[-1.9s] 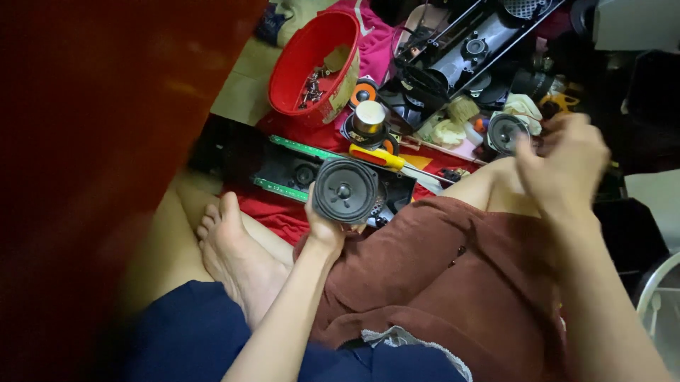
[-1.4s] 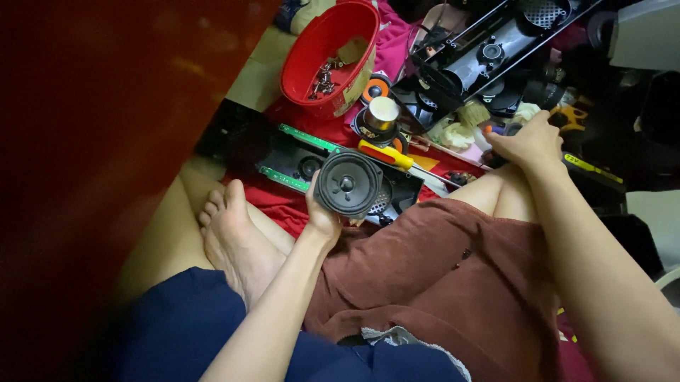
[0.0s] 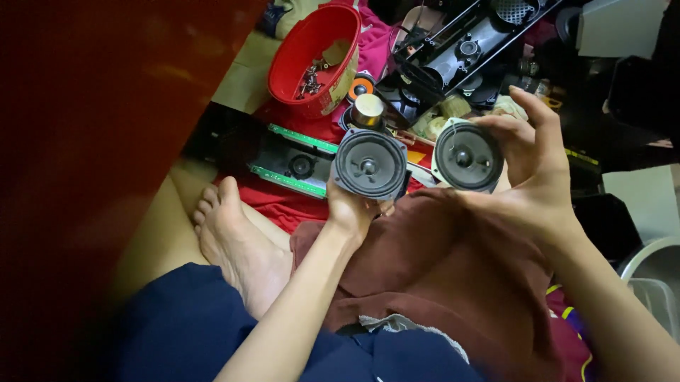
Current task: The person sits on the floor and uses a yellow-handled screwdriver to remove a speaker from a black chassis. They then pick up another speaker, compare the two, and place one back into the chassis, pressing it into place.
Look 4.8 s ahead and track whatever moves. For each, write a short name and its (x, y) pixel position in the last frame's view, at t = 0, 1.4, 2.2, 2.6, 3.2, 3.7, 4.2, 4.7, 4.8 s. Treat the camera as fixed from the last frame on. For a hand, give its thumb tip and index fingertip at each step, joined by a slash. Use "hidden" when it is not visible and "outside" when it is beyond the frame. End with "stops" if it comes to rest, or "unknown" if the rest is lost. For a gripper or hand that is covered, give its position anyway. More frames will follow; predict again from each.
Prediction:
black-framed speaker with brass magnet: (370, 166) (366, 170) (368, 169) (368, 170) (367, 168) (349, 173) (372, 175) (394, 173) (411, 167)
silver-framed speaker with grey magnet: (466, 157) (435, 180) (439, 176) (441, 177) (442, 174) (520, 107) (506, 124) (490, 138) (487, 138)
left hand: (326, 169)/(348, 164) (339, 163)/(379, 146) (344, 169)/(380, 154) (342, 166)/(380, 149) (332, 154)/(378, 142) (330, 171)/(378, 153) (339, 162)/(388, 172) (374, 147)/(403, 184) (404, 137)/(411, 162)
right hand: (451, 199)/(512, 91) (425, 226)/(470, 112) (434, 236)/(481, 121) (434, 230)/(474, 124) (418, 220)/(437, 159) (486, 125)/(513, 102) (507, 144)/(537, 120) (504, 142)/(520, 117) (499, 141)/(513, 129)

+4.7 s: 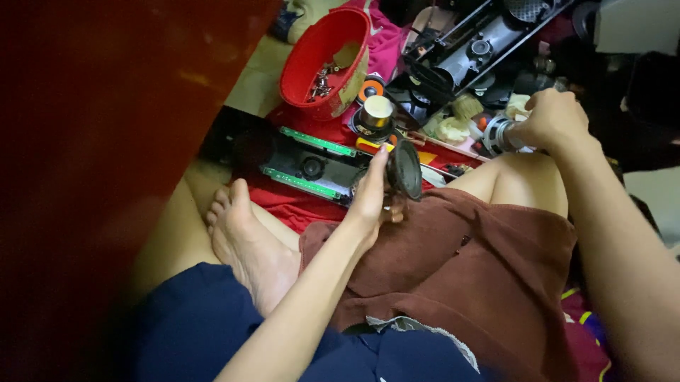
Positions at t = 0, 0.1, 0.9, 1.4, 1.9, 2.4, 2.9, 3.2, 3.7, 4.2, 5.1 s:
black-framed speaker with brass magnet: (401, 172) (417, 166) (479, 126) (466, 137) stops
black-framed speaker with brass magnet: (375, 116) (375, 116) (375, 116) (375, 116) (381, 122) (411, 138) (429, 155) (393, 174) (378, 145) (428, 175) (336, 172)
left hand: (379, 147)/(409, 183) (409, 136)/(418, 161) (490, 133)/(474, 107) (409, 138)/(386, 128) (397, 128)/(367, 111) (430, 142)/(400, 124) (435, 164)/(421, 137) (404, 197)/(397, 141) (381, 167)/(374, 102) (439, 190)/(435, 143) (346, 191)/(337, 140)
right hand: (514, 139)/(531, 114) (509, 138)/(523, 125) (532, 155)/(544, 143) (524, 153)/(534, 145) (523, 161)/(531, 155) (524, 164)/(531, 159) (521, 167)/(530, 161) (531, 169)/(537, 163) (533, 170)/(540, 162) (528, 172)/(532, 167) (527, 173)/(528, 170)

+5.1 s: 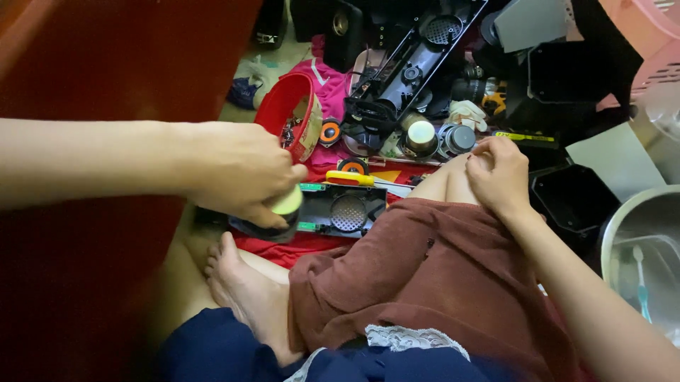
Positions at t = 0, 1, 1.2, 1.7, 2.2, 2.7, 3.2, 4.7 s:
black-framed speaker with brass magnet: (275, 208) (353, 179) (345, 194) (272, 210) (325, 197) (349, 210) (337, 217) (510, 212)
brown towel: (423, 276) (423, 276) (423, 276) (423, 276) (430, 280) (439, 277) (440, 276) (443, 287)
left hand: (277, 224)/(263, 182) (355, 193)/(351, 158) (342, 205)/(344, 167) (271, 229)/(263, 179) (325, 213)/(317, 166) (350, 226)/(351, 184) (334, 234)/(335, 188) (480, 223)/(500, 180)
right hand: (473, 160)/(474, 157) (475, 158)/(476, 154) (475, 158)/(477, 155) (478, 161)/(479, 154) (519, 186)/(519, 194) (545, 235)/(528, 237) (534, 214)/(538, 237) (560, 219)/(521, 201)

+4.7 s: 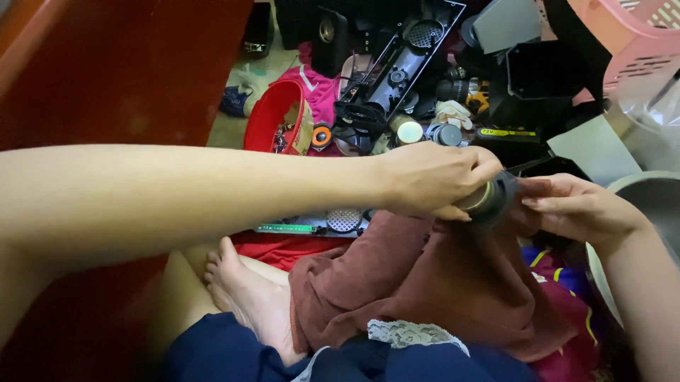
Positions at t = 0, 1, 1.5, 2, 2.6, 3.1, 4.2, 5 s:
black-framed speaker with brass magnet: (488, 199) (410, 224) (341, 208) (355, 204) (303, 255) (289, 250) (319, 183) (309, 189)
brown towel: (430, 278) (448, 254) stops
left hand: (460, 212)/(477, 170) (381, 205)/(415, 218) (318, 211)/(344, 236) (271, 223)/(346, 236) (280, 228)/(315, 240) (250, 219)/(302, 233) (267, 212)/(262, 208) (266, 205)/(260, 205)
right hand: (536, 206)/(500, 192) (555, 161)/(564, 144) (378, 268)/(355, 216) (357, 244)/(349, 205) (321, 283)/(312, 246) (287, 272)/(294, 240) (314, 191)/(329, 167) (298, 199)/(324, 178)

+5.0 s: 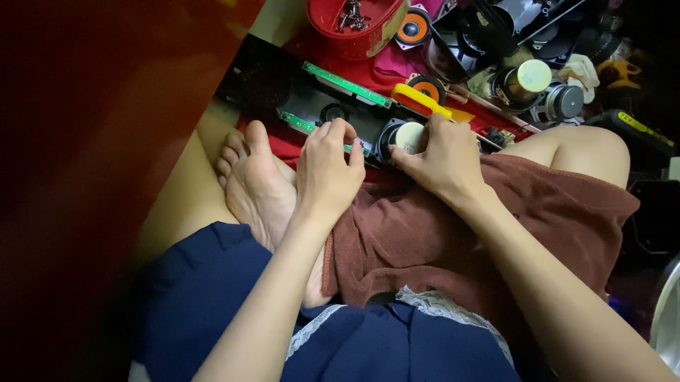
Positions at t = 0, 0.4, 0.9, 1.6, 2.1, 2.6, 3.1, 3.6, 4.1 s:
left hand: (358, 145)/(352, 142) (356, 149)/(352, 145) (357, 149)/(351, 146) (355, 168)/(356, 133) (362, 176)/(356, 136) unknown

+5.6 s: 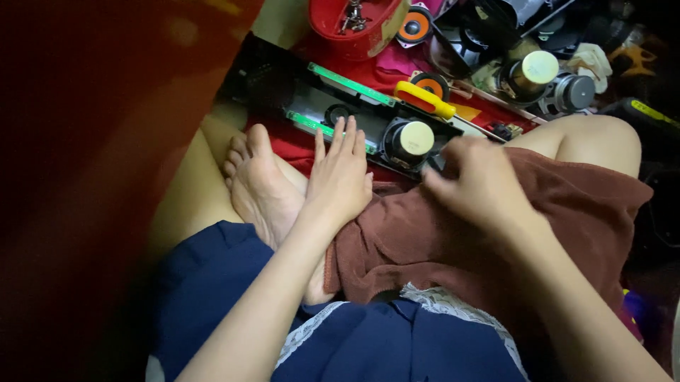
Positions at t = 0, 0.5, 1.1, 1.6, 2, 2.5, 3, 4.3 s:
left hand: (367, 177)/(357, 133) (393, 152)/(392, 122) (420, 161)/(429, 115) (419, 159)/(426, 117) (421, 161)/(426, 118) (420, 162)/(426, 118) (421, 161)/(427, 118) (346, 173)/(340, 123)
right hand: (423, 172)/(444, 160) (425, 211)/(430, 186) (419, 206)/(428, 195) (420, 206)/(430, 196) (419, 206)/(429, 196) (420, 207)/(430, 198) (420, 207)/(429, 199) (394, 150)/(430, 127)

